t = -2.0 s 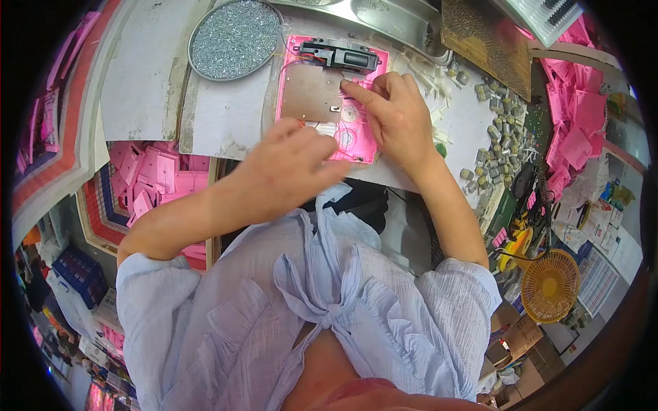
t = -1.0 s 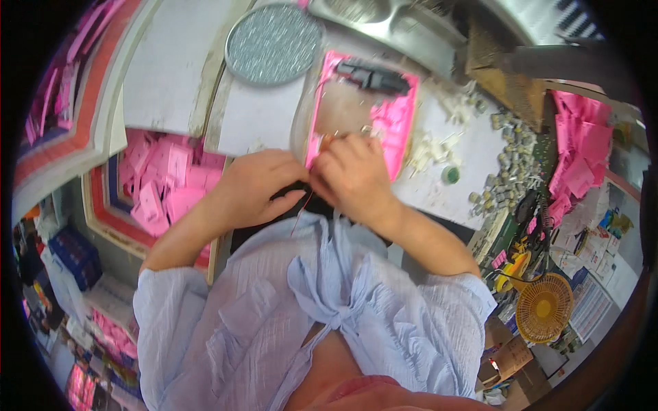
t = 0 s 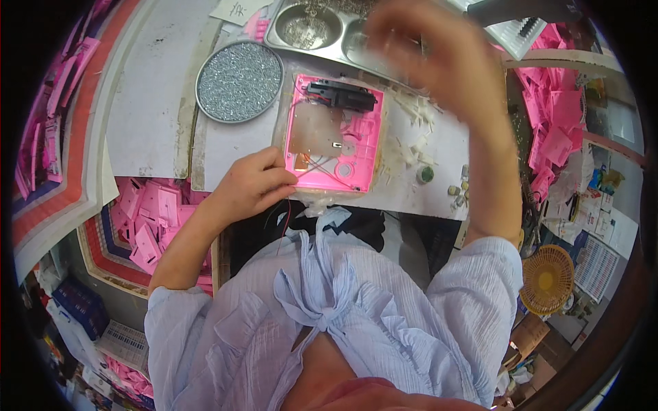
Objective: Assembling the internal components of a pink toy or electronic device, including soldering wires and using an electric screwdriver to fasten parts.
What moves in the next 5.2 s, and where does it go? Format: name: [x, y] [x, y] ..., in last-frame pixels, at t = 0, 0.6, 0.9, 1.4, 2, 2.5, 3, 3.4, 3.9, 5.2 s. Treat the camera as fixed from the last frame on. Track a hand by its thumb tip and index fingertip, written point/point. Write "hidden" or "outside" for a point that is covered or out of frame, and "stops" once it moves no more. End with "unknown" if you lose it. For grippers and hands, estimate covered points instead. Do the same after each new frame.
white plastic plunger: hidden hidden hidden [437, 117] [379, 176] [369, 224] [442, 181] [438, 178] [411, 163] [361, 151]
metal coil spring: hidden hidden hidden hidden [350, 166] [350, 217] [430, 171] [421, 167] [393, 150] [334, 146]
red and green wires: [294, 181] [296, 180] [294, 180] [291, 200] stops
left hand: [290, 191]/[289, 181] [286, 190]/[289, 178] [281, 196]/[288, 180] [369, 41]/[364, 41] [339, 172]/[350, 168] [343, 227]/[347, 230] [355, 154]/[358, 141] [358, 143]/[353, 135] [353, 146]/[356, 137] [329, 124]/[332, 118]
right hand: [375, 43]/[374, 32] [348, 179]/[348, 170] [412, 120]/[416, 113] [435, 141]/[435, 132] [379, 196]/[382, 172] [371, 241]/[359, 215] [441, 192]/[429, 167] [434, 190]/[429, 164] [406, 175]/[414, 158] [375, 168]/[377, 148]

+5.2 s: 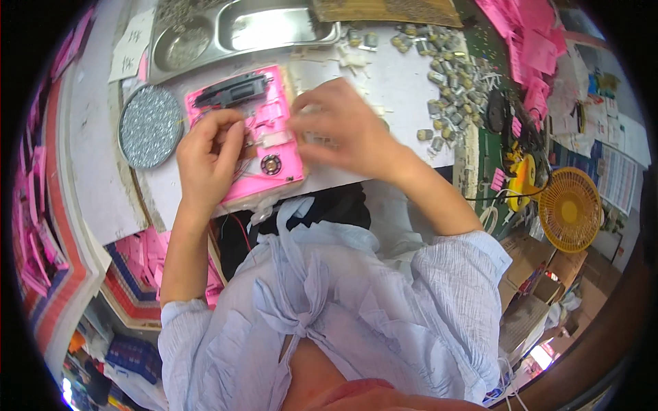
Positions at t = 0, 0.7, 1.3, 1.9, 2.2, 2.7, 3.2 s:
small silver motor: hidden [335, 131] [426, 125] [386, 126] [376, 132] [306, 167] [302, 172]
left hand: [239, 126]/[239, 117] [336, 145]/[327, 138] [351, 9]/[344, 9] [295, 125]/[295, 121] [276, 197]/[278, 182] [292, 189]/[291, 172] [290, 188]/[283, 165]
right hand: [305, 148]/[294, 127] [354, 147]/[357, 125] [438, 133]/[437, 121] [392, 136]/[383, 116] [392, 137]/[378, 125] [312, 189]/[298, 149] [303, 190]/[292, 152]

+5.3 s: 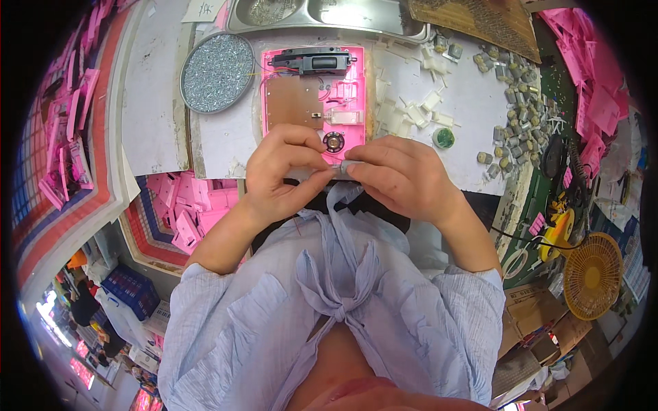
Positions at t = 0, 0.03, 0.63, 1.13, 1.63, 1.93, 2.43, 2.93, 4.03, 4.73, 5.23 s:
small silver motor: [349, 167] [350, 166] [352, 89] [349, 90] hidden hidden hidden hidden [351, 88] stops
black soldering iron: hidden hidden hidden hidden hidden hidden hidden hidden hidden [463, 154] [417, 135]
thin multicolored lead wires: [271, 75] [271, 75] [271, 75] [271, 75] [282, 92] [282, 93] [286, 99] [324, 82] hidden [346, 83] [348, 83]
left hand: [328, 165]/[321, 153] [327, 163]/[319, 149] [298, 114]/[295, 109] [279, 92]/[270, 69] [284, 103]/[280, 97] unknown
right hand: [365, 179]/[352, 163] [366, 178]/[353, 162] [360, 101]/[360, 80] [360, 98]/[360, 81] [304, 81]/[284, 74] [302, 83]/[287, 78] [301, 91]/[291, 82] [338, 89]/[340, 82] [572, 212]/[571, 208] [461, 160]/[471, 145] [406, 138]/[416, 120]

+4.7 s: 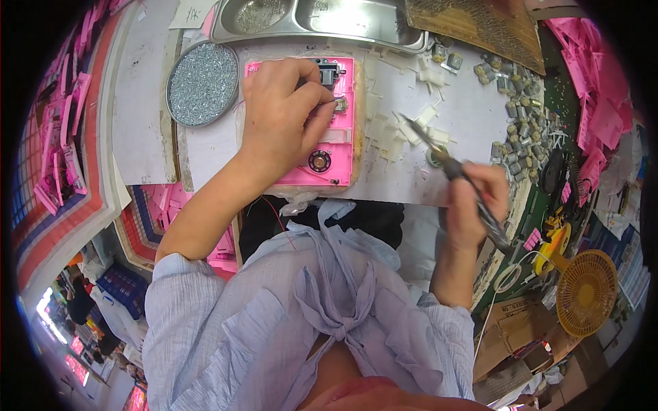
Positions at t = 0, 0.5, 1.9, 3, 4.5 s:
black soldering iron: [458, 175] [409, 154] [411, 164] [403, 159] [417, 164]
right hand: [455, 182]/[467, 165] [397, 157]/[408, 139] [398, 164]/[409, 155] [389, 162]/[398, 151] [403, 165]/[415, 157]

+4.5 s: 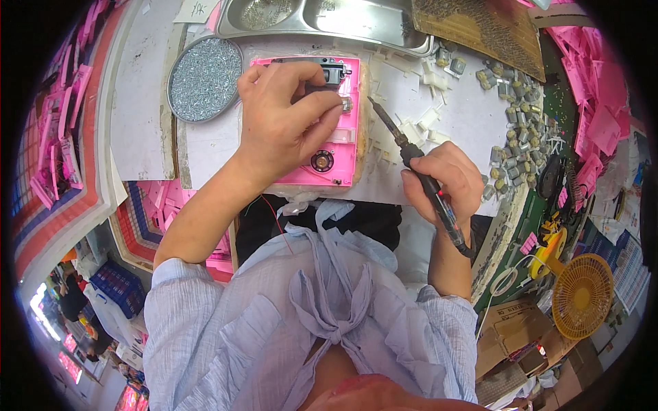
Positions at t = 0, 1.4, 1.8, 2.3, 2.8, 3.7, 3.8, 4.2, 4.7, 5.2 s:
black soldering iron: [419, 166] [406, 173] [402, 172] [416, 169] [403, 171] [408, 165] [411, 163] [425, 164] [437, 164] [443, 163]
right hand: [406, 167]/[418, 160] [394, 175]/[403, 165] [390, 173]/[398, 163] [400, 175]/[417, 158] [385, 174]/[400, 160] [396, 166]/[408, 154] [393, 165]/[407, 152] [410, 166]/[427, 151] [429, 162]/[441, 151] [438, 163]/[448, 151]

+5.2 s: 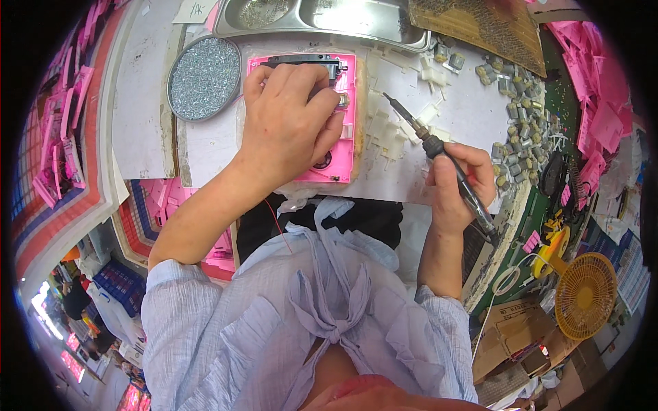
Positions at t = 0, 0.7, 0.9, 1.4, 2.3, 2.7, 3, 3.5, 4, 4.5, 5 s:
black soldering iron: [442, 158] [416, 165] [410, 164] [404, 165] [429, 169] [434, 169] [431, 167] [436, 163] [433, 150] [340, 55] [335, 55]
thin multicolored lead wires: hidden [335, 104] [339, 106] [342, 106] hidden hidden hidden [302, 91] [289, 88] [305, 82] [307, 83]
left hand: [334, 116]/[333, 100] [333, 109]/[329, 105] [334, 110]/[331, 105] [336, 109]/[331, 107] [336, 108]/[331, 109] [335, 108]/[331, 109] [336, 110]/[333, 107] [286, 95]/[260, 55] [272, 94]/[269, 85] [299, 84]/[299, 80] [299, 89]/[302, 88]
right hand: [436, 158]/[447, 146] [400, 171]/[418, 153] [398, 168]/[411, 152] [390, 170]/[405, 151] [415, 175]/[434, 158] [419, 175]/[439, 159] [416, 173]/[436, 156] [423, 169]/[442, 155] [427, 155]/[445, 137] [311, 80]/[324, 26] [310, 79]/[319, 30]

